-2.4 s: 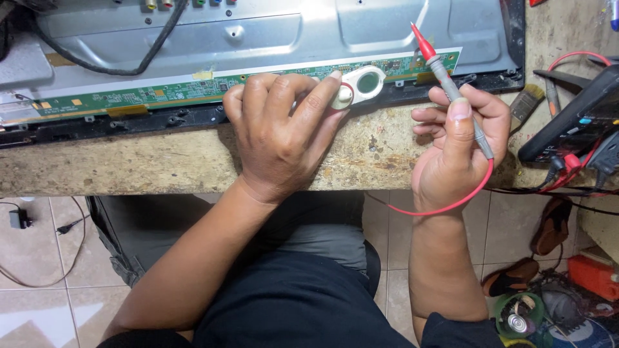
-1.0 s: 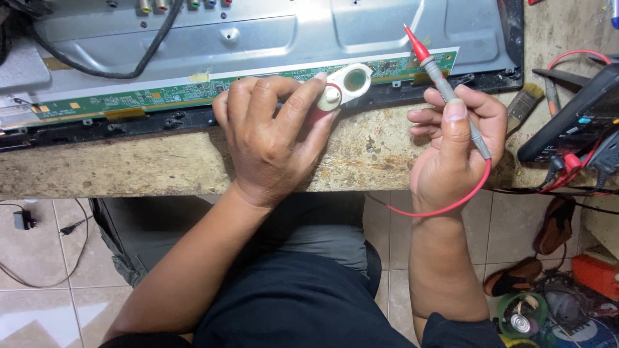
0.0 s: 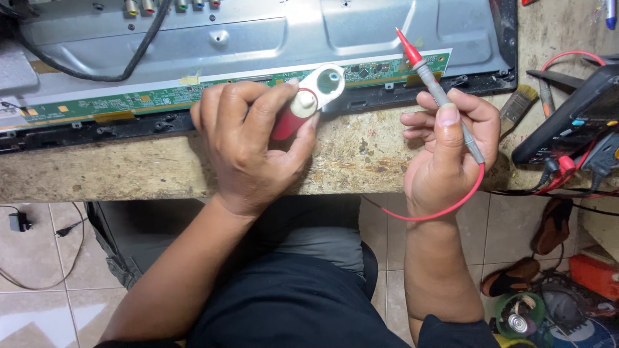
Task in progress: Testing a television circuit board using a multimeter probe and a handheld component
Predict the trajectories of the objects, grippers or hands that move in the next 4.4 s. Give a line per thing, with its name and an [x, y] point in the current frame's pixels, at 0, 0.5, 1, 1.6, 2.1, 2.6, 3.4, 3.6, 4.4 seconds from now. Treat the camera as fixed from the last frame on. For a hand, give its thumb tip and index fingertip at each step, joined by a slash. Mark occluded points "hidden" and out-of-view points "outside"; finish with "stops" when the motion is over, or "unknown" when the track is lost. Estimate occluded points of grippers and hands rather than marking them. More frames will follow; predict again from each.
red and white folding magnifier: [306, 101] [246, 161] [244, 166] [236, 164] [241, 163] [153, 124] [167, 124] [167, 124] [156, 129]
left hand: [311, 109]/[293, 85] [251, 167]/[232, 149] [248, 174]/[233, 156] [235, 173]/[226, 159] [242, 171]/[226, 157] [167, 125]/[118, 112] [181, 129]/[135, 110] [183, 130]/[132, 110] [170, 131]/[128, 119]

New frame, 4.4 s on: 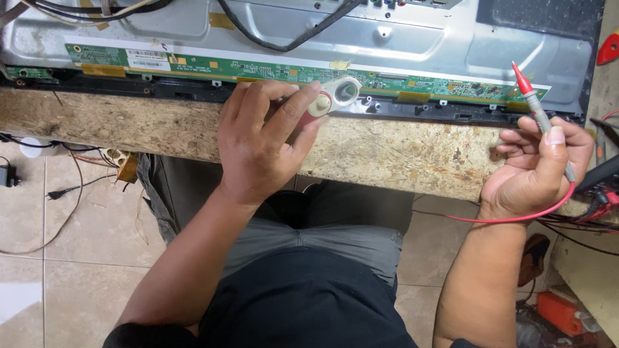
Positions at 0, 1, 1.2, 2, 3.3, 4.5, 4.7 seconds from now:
red and grey multimeter probe: [542, 118] [540, 118] [541, 118] [541, 118] [550, 122] [579, 140] [582, 145]
right hand: [555, 135]/[556, 127] [554, 137]/[555, 127] [554, 137]/[555, 127] [553, 137]/[554, 127] [563, 137]/[562, 130] [572, 146]/[583, 131] [574, 144]/[584, 134]

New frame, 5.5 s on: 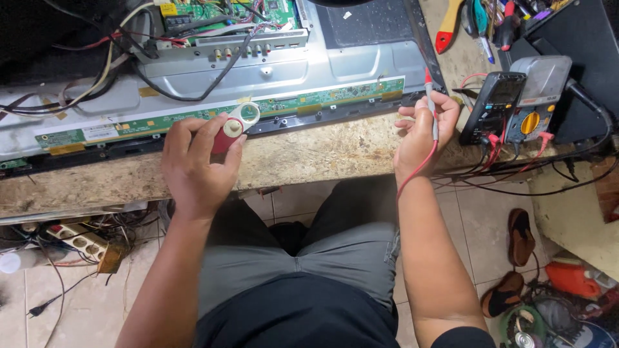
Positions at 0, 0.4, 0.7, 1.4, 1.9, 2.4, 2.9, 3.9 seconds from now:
red and white folding magnifier: [234, 127] [235, 129] [235, 124] [314, 116] [346, 106] [348, 108] [373, 80] [380, 79]
red and grey multimeter probe: [431, 104] [430, 105] [429, 102] [421, 108] [445, 93] [449, 95] [438, 83] [430, 86]
left hand: [239, 133]/[224, 119] [241, 135]/[226, 120] [240, 132]/[224, 114] [315, 126]/[308, 104] [345, 117]/[341, 96] [347, 117]/[345, 99] [371, 90]/[369, 73] [364, 88]/[368, 83]
right hand: [422, 104]/[433, 97] [422, 104]/[432, 95] [422, 100]/[428, 97] [410, 112]/[417, 105] [439, 98]/[432, 92] [431, 102]/[438, 94] [416, 95]/[423, 94] [406, 101]/[419, 99]

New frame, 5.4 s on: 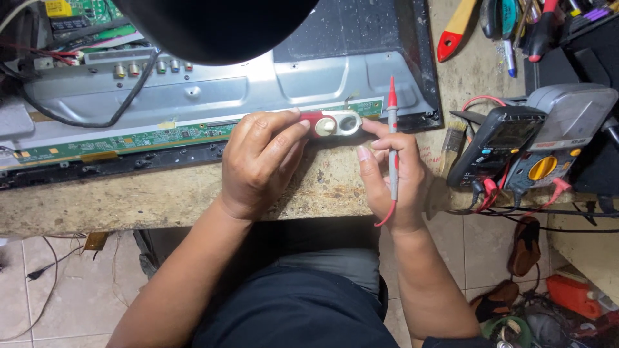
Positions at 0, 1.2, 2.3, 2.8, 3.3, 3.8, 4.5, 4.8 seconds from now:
red and white folding magnifier: [325, 126] [322, 127] [315, 128] [316, 121] [316, 119] [316, 120] [333, 122] [341, 125]
red and grey multimeter probe: [393, 137] [391, 144] [385, 142] [383, 138] [382, 138] [381, 138] [398, 134] [407, 136]
left hand: [302, 130]/[309, 125] [303, 134]/[309, 122] [301, 136]/[293, 121] [295, 133]/[290, 120] [293, 132]/[291, 125] [294, 132]/[291, 126] [311, 133]/[310, 136] [317, 137]/[312, 139]
right hand: [363, 148]/[374, 150] [360, 153]/[369, 152] [358, 155]/[365, 153] [356, 153]/[365, 150] [356, 153]/[364, 149] [355, 153]/[364, 149] [368, 148]/[379, 146] [378, 145]/[387, 144]

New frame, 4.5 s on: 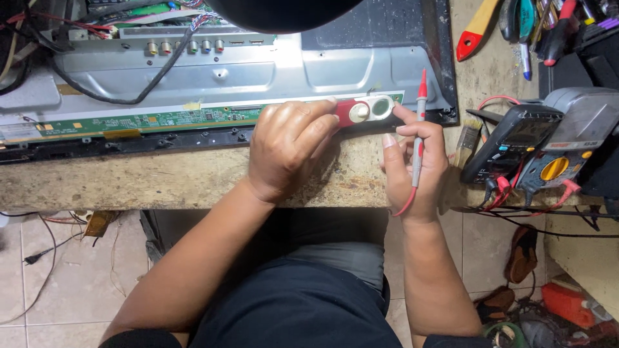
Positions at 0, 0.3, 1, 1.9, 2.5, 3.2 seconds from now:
red and white folding magnifier: [358, 111] [365, 114] [347, 111] stops
red and grey multimeter probe: [420, 126] [429, 129] [412, 129] [406, 130] stops
left hand: [335, 121]/[335, 124] [341, 126]/[336, 127] [319, 115]/[323, 115] stops
right hand: [389, 139]/[400, 137] [400, 136]/[408, 136] [384, 142]/[392, 141] [380, 142]/[387, 141] stops

